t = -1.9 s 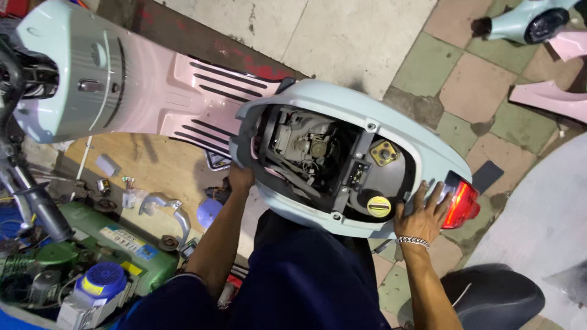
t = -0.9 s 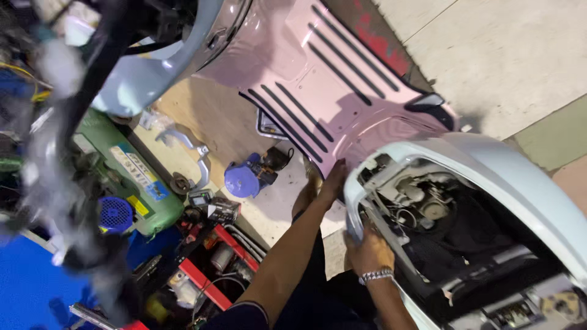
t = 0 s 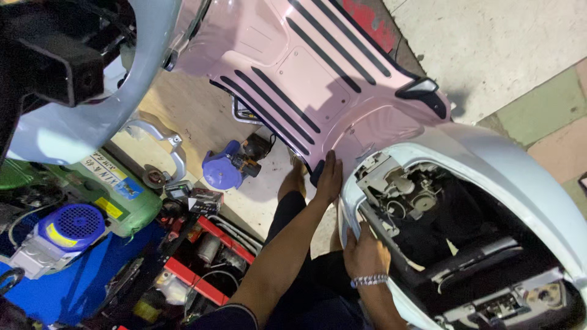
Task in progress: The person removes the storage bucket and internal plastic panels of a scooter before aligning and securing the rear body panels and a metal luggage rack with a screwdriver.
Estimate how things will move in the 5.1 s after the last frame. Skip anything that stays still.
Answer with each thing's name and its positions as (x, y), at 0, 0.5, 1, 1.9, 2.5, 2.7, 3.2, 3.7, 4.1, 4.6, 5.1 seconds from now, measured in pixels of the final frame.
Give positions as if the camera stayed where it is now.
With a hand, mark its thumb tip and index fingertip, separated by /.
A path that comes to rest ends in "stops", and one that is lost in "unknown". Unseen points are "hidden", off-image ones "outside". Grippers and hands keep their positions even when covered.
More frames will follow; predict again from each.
light blue scooter rear body panel: (514, 179) (508, 181) (522, 198) (514, 197) (492, 214) (508, 200) (526, 187) (533, 200) outside outside (561, 278)
left hand: (342, 165)/(334, 154) (333, 192)/(344, 195) (340, 201)/(349, 194) (339, 200)/(355, 198) (346, 156)/(343, 140) (349, 142)/(346, 128) (351, 140)/(345, 126) (397, 167)/(394, 134) (492, 249)/(523, 221) (527, 242)/(574, 248) (573, 278)/(582, 261)
right hand: (350, 232)/(362, 228) (346, 233)/(365, 225) (349, 245)/(372, 232) (348, 246)/(372, 232) (346, 240)/(371, 225) (340, 211)/(370, 196) (352, 220)/(375, 203) (524, 248)/(580, 209) outside outside outside

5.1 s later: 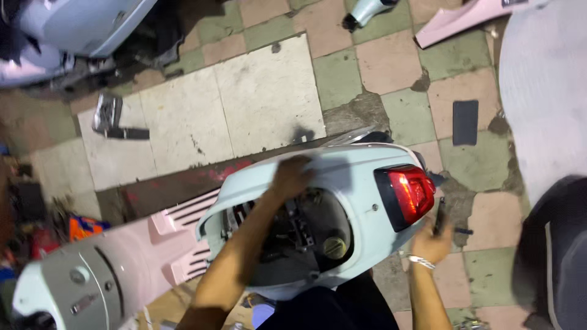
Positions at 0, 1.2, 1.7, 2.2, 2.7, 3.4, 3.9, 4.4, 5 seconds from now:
light blue scooter rear body panel: (326, 174) (332, 223) (342, 221) (337, 222) (355, 211) (316, 174) (289, 176) (276, 175) (216, 195)
left hand: (315, 173)/(313, 159) (396, 144)/(390, 144) (405, 148)/(393, 148) (402, 150)/(386, 149) (389, 137)/(380, 132) (263, 183)/(262, 166) (222, 233)/(210, 225) (237, 274)/(243, 268) (231, 239)/(233, 235)
right hand: (423, 212)/(423, 208) (416, 212)/(407, 211) (428, 212)/(415, 210) (422, 214)/(403, 209) (431, 217)/(436, 217) (353, 237)/(360, 219) (340, 234)/(352, 215) (238, 299)/(238, 277) (225, 278)/(235, 267)

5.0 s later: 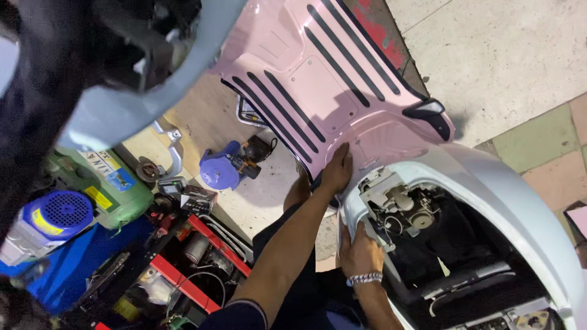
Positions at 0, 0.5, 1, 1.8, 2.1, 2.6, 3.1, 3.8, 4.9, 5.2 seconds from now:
light blue scooter rear body panel: (509, 202) (514, 203) (518, 213) (521, 217) (517, 222) (511, 218) (529, 226) (520, 227) (521, 220) (528, 223)
left hand: (350, 156)/(347, 145) (351, 157)/(348, 146) (368, 148)/(365, 134) (400, 134)/(407, 124) (402, 133)/(407, 126) (423, 141)/(426, 141) (350, 164)/(349, 148) (349, 161)/(344, 150) (364, 148)/(370, 135) (361, 153)/(361, 138)
right hand: (346, 228)/(360, 225) (345, 222)/(359, 216) (347, 185)/(378, 179) (356, 181)/(360, 188) (359, 175)/(363, 183) (471, 190)/(483, 194) (392, 207)/(408, 200) (342, 235)/(357, 230) (343, 232)/(358, 222) (347, 230)/(363, 223)

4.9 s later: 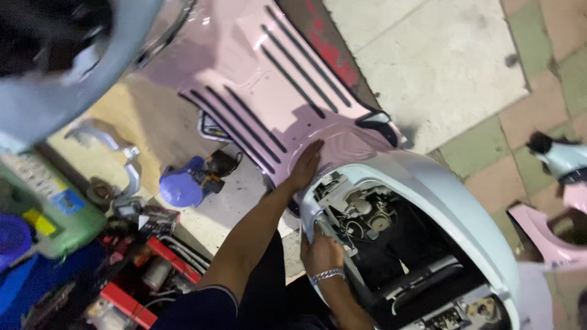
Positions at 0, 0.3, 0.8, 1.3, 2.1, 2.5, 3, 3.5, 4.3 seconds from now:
light blue scooter rear body panel: (459, 206) (465, 208) (388, 258) (466, 237) (466, 237) (466, 237) (466, 237) (466, 237) (417, 223)
left hand: (321, 154)/(326, 141) (320, 159)/(318, 144) (311, 231)/(317, 223) (284, 287)/(290, 282) outside outside outside outside (426, 178)/(414, 194)
right hand: (305, 235)/(319, 224) (309, 234)/(324, 225) (322, 260)/(349, 241) outside outside outside outside outside (411, 169)/(401, 170)

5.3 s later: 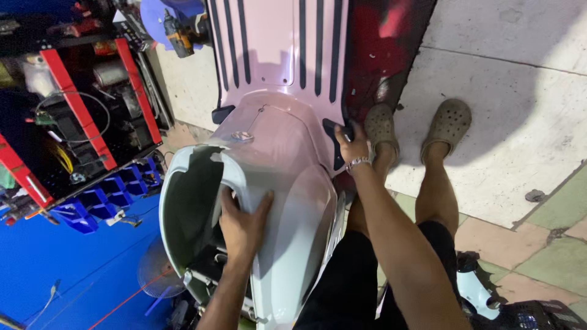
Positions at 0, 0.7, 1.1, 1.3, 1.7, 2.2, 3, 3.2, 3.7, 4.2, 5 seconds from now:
light blue scooter rear body panel: (280, 225) (269, 246) (141, 243) (134, 263) (162, 245) (175, 228) (184, 226) (210, 219) (220, 221) (231, 222) (234, 217)
left hand: (270, 195)/(241, 188) (268, 180)/(235, 183) (259, 190)/(239, 183) (269, 228)/(253, 204) (274, 224)/(272, 214) (273, 220)/(269, 210) (220, 155)/(232, 164) (216, 136)/(231, 158) (243, 133)/(253, 139) (282, 128)/(285, 127) (290, 124)/(283, 127)
right hand: (336, 129)/(350, 121) (298, 131)/(305, 113) (218, 156)/(233, 128) (170, 182)/(162, 140) (185, 168)/(173, 160) (178, 166)/(162, 162) (215, 122)/(229, 114) (268, 108)/(283, 101) (279, 114)/(286, 100) (275, 115)/(286, 103) (283, 114)/(294, 106)

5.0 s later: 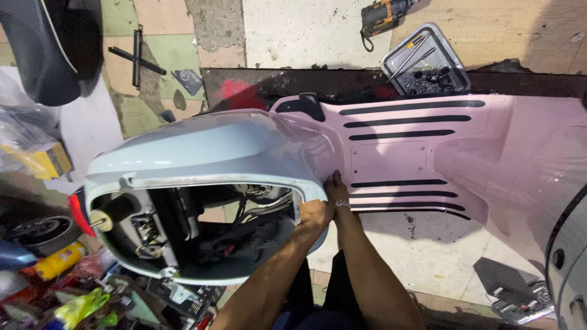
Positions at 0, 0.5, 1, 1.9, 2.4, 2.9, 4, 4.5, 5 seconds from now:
light blue scooter rear body panel: (211, 160) (211, 151) (212, 140) (206, 140) (188, 158) (129, 177) (76, 208) (193, 297) (280, 242)
left hand: (332, 204)/(323, 187) (328, 236)/(306, 201) (308, 245)/(302, 235) (317, 241)/(303, 237) (311, 251)/(308, 246) (252, 266)/(244, 250) (87, 277)/(80, 275) (142, 272)/(125, 269) (302, 250)/(301, 239)
right hand: (328, 174)/(332, 170) (325, 198)/(306, 196) (323, 201)/(309, 193) (330, 165)/(336, 156) (283, 178)/(289, 151) (224, 199)/(205, 158) (154, 181)/(112, 162) (183, 194)/(160, 170) (361, 193)/(351, 188)

